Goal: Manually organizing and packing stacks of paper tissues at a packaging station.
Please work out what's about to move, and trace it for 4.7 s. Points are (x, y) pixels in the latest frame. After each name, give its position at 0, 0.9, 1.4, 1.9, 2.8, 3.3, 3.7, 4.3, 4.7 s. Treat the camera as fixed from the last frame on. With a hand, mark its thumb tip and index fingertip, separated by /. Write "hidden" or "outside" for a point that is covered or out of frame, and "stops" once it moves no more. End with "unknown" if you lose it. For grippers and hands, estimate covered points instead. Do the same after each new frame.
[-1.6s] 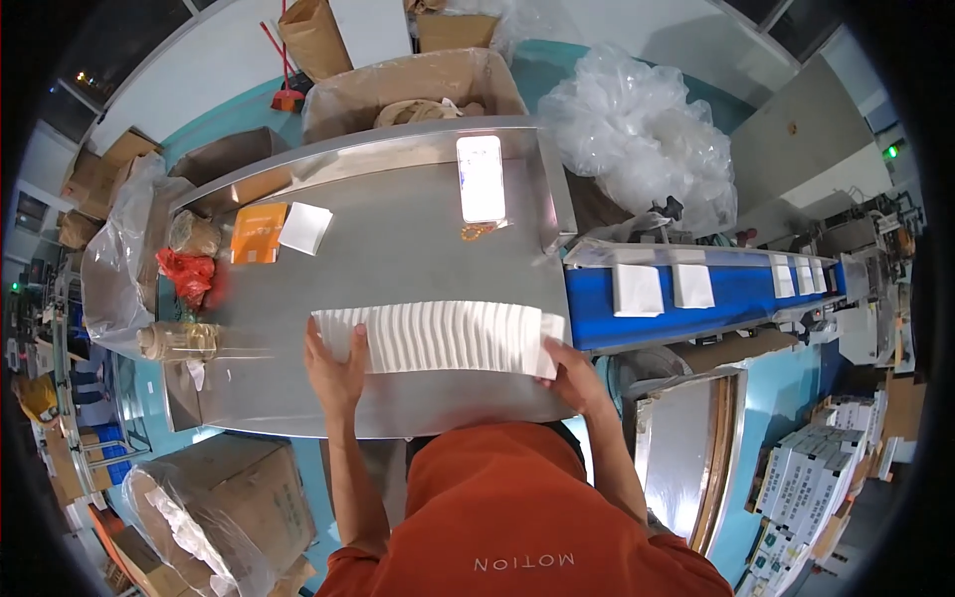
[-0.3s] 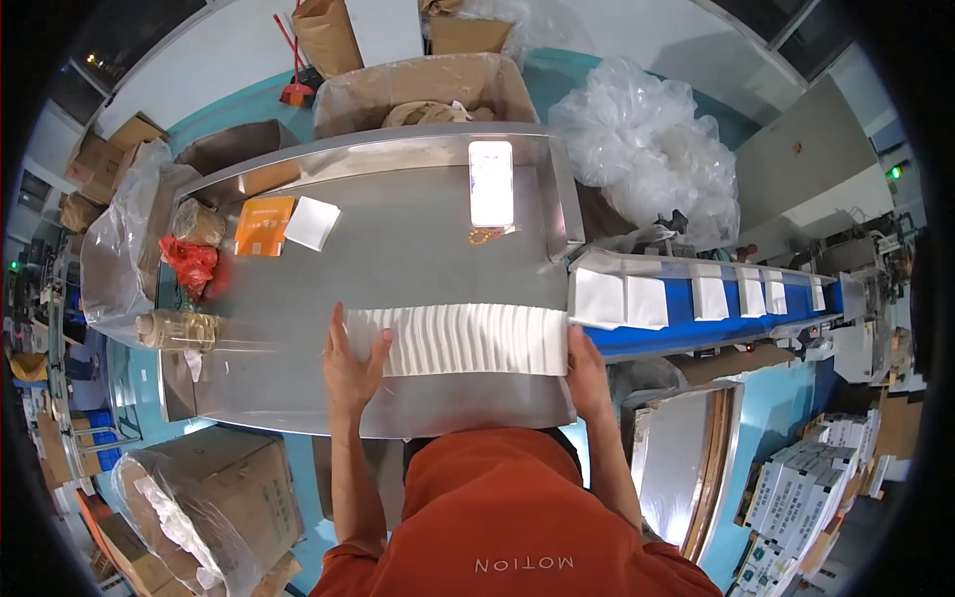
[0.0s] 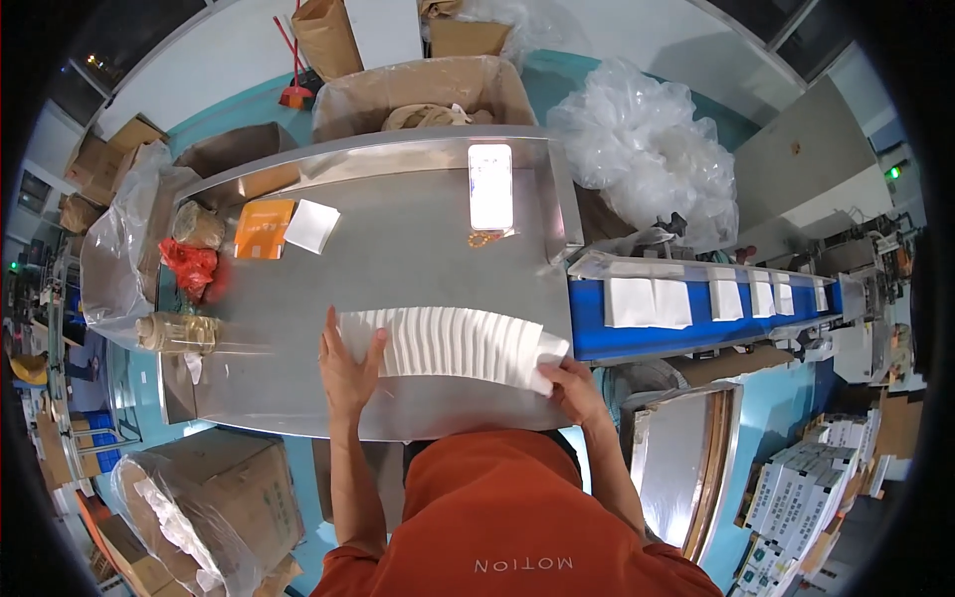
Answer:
row of folded white tissues: (448, 343) (456, 344) (459, 347) (472, 349) (457, 350) (469, 351) (472, 352) (468, 349) (475, 345)
small white tissue stack: hidden hidden hidden hidden (555, 340) (614, 303) (614, 303) (614, 303) hidden
left hand: (382, 335)/(328, 308) (408, 340)/(353, 307) (418, 343)/(364, 310) (428, 346)/(377, 309) (423, 346)/(370, 310) (432, 349)/(375, 311) (439, 351)/(381, 311) (444, 352)/(384, 314) (462, 356)/(400, 313)
right hand: (549, 353)/(541, 350) (537, 339)/(528, 337) (533, 343)/(530, 338) (544, 338)/(540, 335) (547, 356)/(539, 352) (528, 362)/(520, 364) (539, 367)/(526, 369) (548, 354)/(538, 352) (526, 346)/(519, 343)

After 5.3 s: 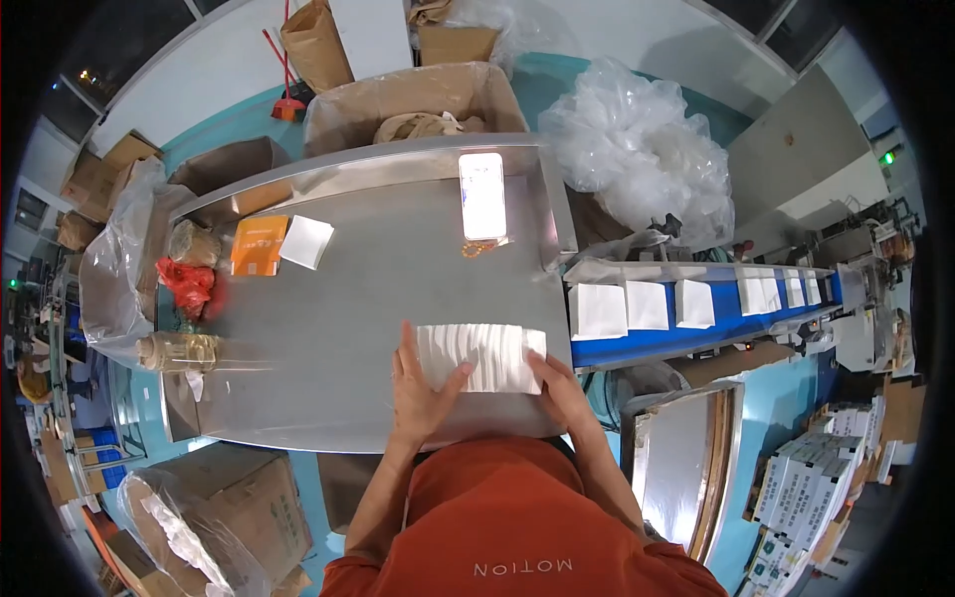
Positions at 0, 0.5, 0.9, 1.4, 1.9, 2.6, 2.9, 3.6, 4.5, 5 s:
row of folded white tissues: (477, 358) (486, 360) (492, 354) (487, 355) (495, 358) (491, 357) (477, 353) (504, 350) (485, 359) (496, 360)
small white tissue stack: hidden (555, 321) (616, 309) (616, 309) hidden hidden hidden hidden hidden hidden
left hand: (467, 369)/(401, 326) (478, 375)/(414, 327) (486, 375)/(423, 328) (492, 378)/(431, 327) (496, 375)/(433, 322) (503, 378)/(459, 319) (491, 370)/(448, 318) (505, 376)/(463, 332) (504, 381)/(456, 330) (508, 380)/(471, 335)
right hand: (528, 358)/(519, 359) (561, 339)/(551, 343) (535, 347)/(525, 347) (521, 353)/(520, 348) (536, 368)/(529, 366) (516, 376)/(511, 375) (571, 338)/(554, 343) (542, 346)/(538, 344) (521, 355)/(502, 361) (519, 361)/(512, 362)

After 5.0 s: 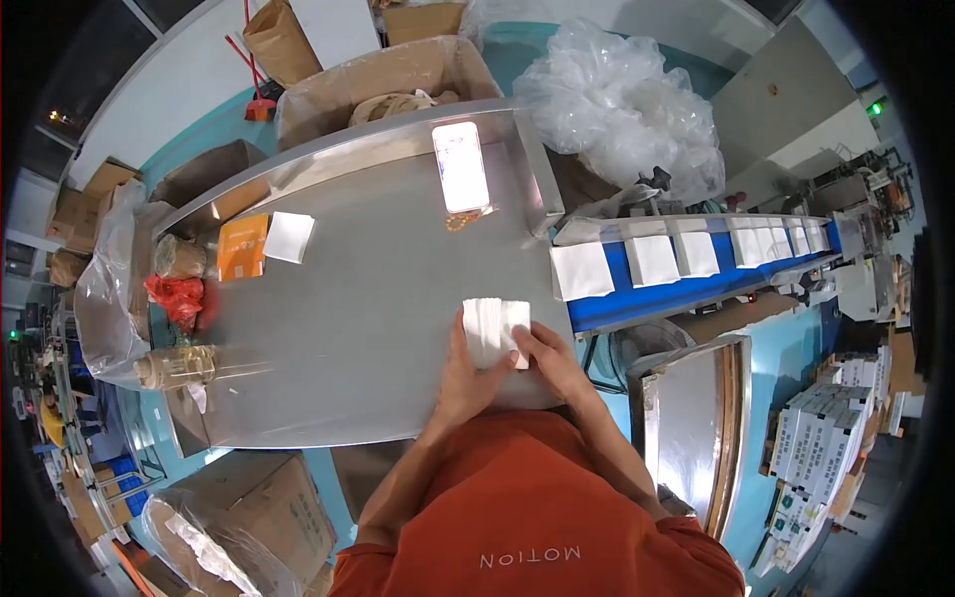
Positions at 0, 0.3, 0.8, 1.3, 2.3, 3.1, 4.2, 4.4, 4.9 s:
row of folded white tissues: hidden hidden hidden hidden outside outside outside (656, 596) (678, 545)
tape-wrapped cylindrical weight: hidden hidden hidden hidden outside (719, 589) (687, 572) stops
small white tissue stack: (516, 331) (526, 293) (585, 272) (585, 272) hidden hidden hidden hidden hidden
left hand: (508, 352)/(466, 308) (500, 350)/(464, 309) (497, 342)/(480, 313) (518, 355)/(486, 313) (619, 431)/(627, 410) (693, 543)/(712, 518) (665, 561)/(674, 543) (671, 546)/(675, 525) (677, 502)/(687, 474)
right hand: (517, 330)/(511, 333) (533, 317)/(519, 317) (549, 306)/(538, 310) (567, 312)/(549, 318) outside (688, 572)/(689, 574) outside outside (662, 584)/(666, 580)

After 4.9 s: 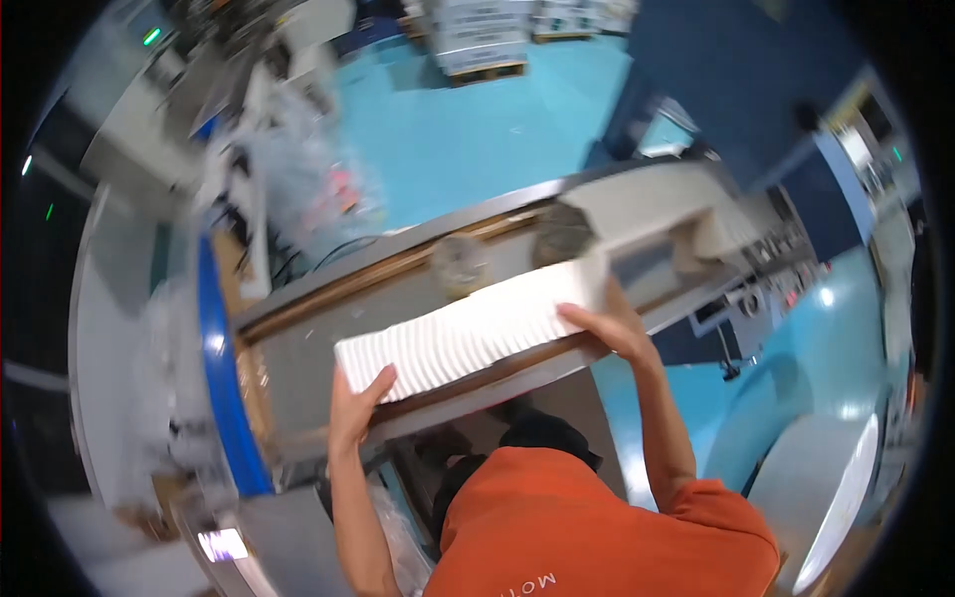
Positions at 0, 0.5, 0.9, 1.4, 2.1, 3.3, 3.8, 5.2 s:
row of folded white tissues: (470, 331) (298, 526) outside (286, 583) hidden (279, 573) (284, 565) (299, 576)
tape-wrapped cylindrical weight: (460, 264) (460, 264) (460, 264) (460, 264) (628, 282) hidden hidden hidden
left hand: (391, 370)/(369, 350) (318, 583)/(300, 578) outside (354, 583)/(348, 582) (319, 550)/(333, 532) outside (225, 544)/(222, 559) outside
right hand: (564, 311)/(580, 277) (321, 466)/(309, 412) (283, 567)/(259, 551) (286, 483)/(273, 478) (614, 303)/(649, 250) (330, 575)/(346, 546) (327, 563)/(342, 539) (259, 500)/(274, 493)

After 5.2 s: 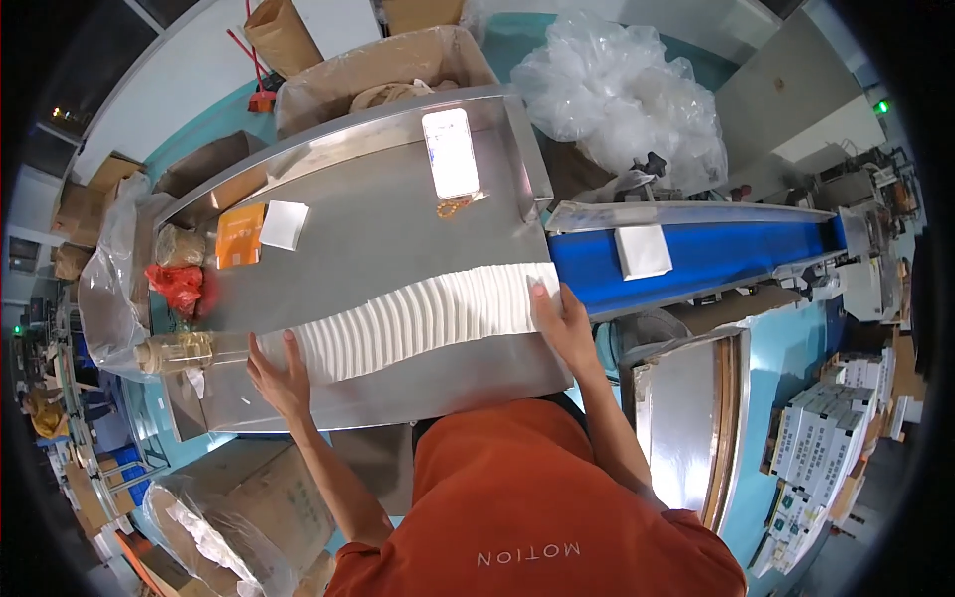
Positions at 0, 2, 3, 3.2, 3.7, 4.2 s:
row of folded white tissues: (418, 318) (429, 313) (430, 317) (427, 318) (443, 313) (438, 315)
small white tissue stack: hidden hidden (575, 289) (693, 250) stops
left hand: (288, 336)/(249, 334) (315, 317)/(275, 308) (330, 312)/(288, 300) (334, 312)/(291, 300) (342, 311)/(302, 295) (345, 311)/(299, 298)
right hand: (548, 288)/(540, 293) (577, 290)/(565, 290) (562, 309)/(555, 310) (542, 290)/(540, 292) (537, 289)/(541, 293) (550, 287)/(540, 288)

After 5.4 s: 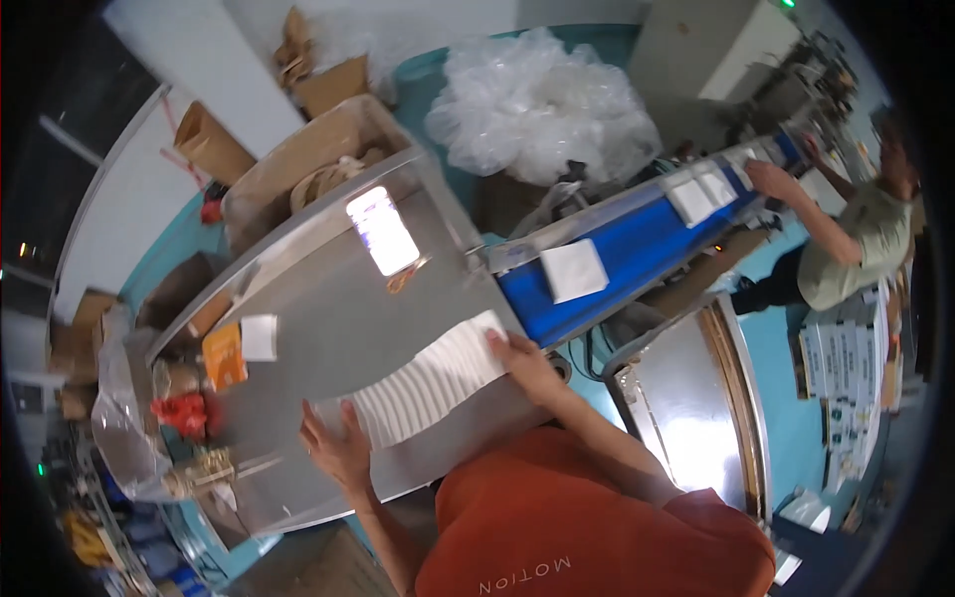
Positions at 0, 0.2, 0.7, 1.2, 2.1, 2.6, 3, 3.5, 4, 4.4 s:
row of folded white tissues: (421, 388) (420, 392) (424, 389) (425, 385) (438, 376) (435, 379) (434, 380) (439, 376) stops
small white tissue stack: hidden (522, 343) (585, 262) (585, 262) hidden hidden hidden hidden hidden hidden
small white tissue stack: hidden hidden hidden hidden hidden (494, 323) (643, 227) stops
left hand: (346, 407)/(303, 403) (349, 407)/(303, 403) (362, 405)/(309, 402) (374, 401)/(317, 394) (385, 396)/(328, 386) (392, 394)/(335, 382) (391, 394)/(330, 382) (394, 394)/(333, 379) (406, 393)/(346, 379) (421, 395)/(363, 373)
right hand: (490, 341)/(487, 345) (520, 348)/(514, 346) (509, 345)/(504, 350) (501, 343)/(499, 341) (528, 324)/(519, 327) (533, 333)/(529, 334) (506, 350)/(495, 356) (511, 345)/(507, 350) (510, 349)/(503, 355) (499, 348)/(502, 343)

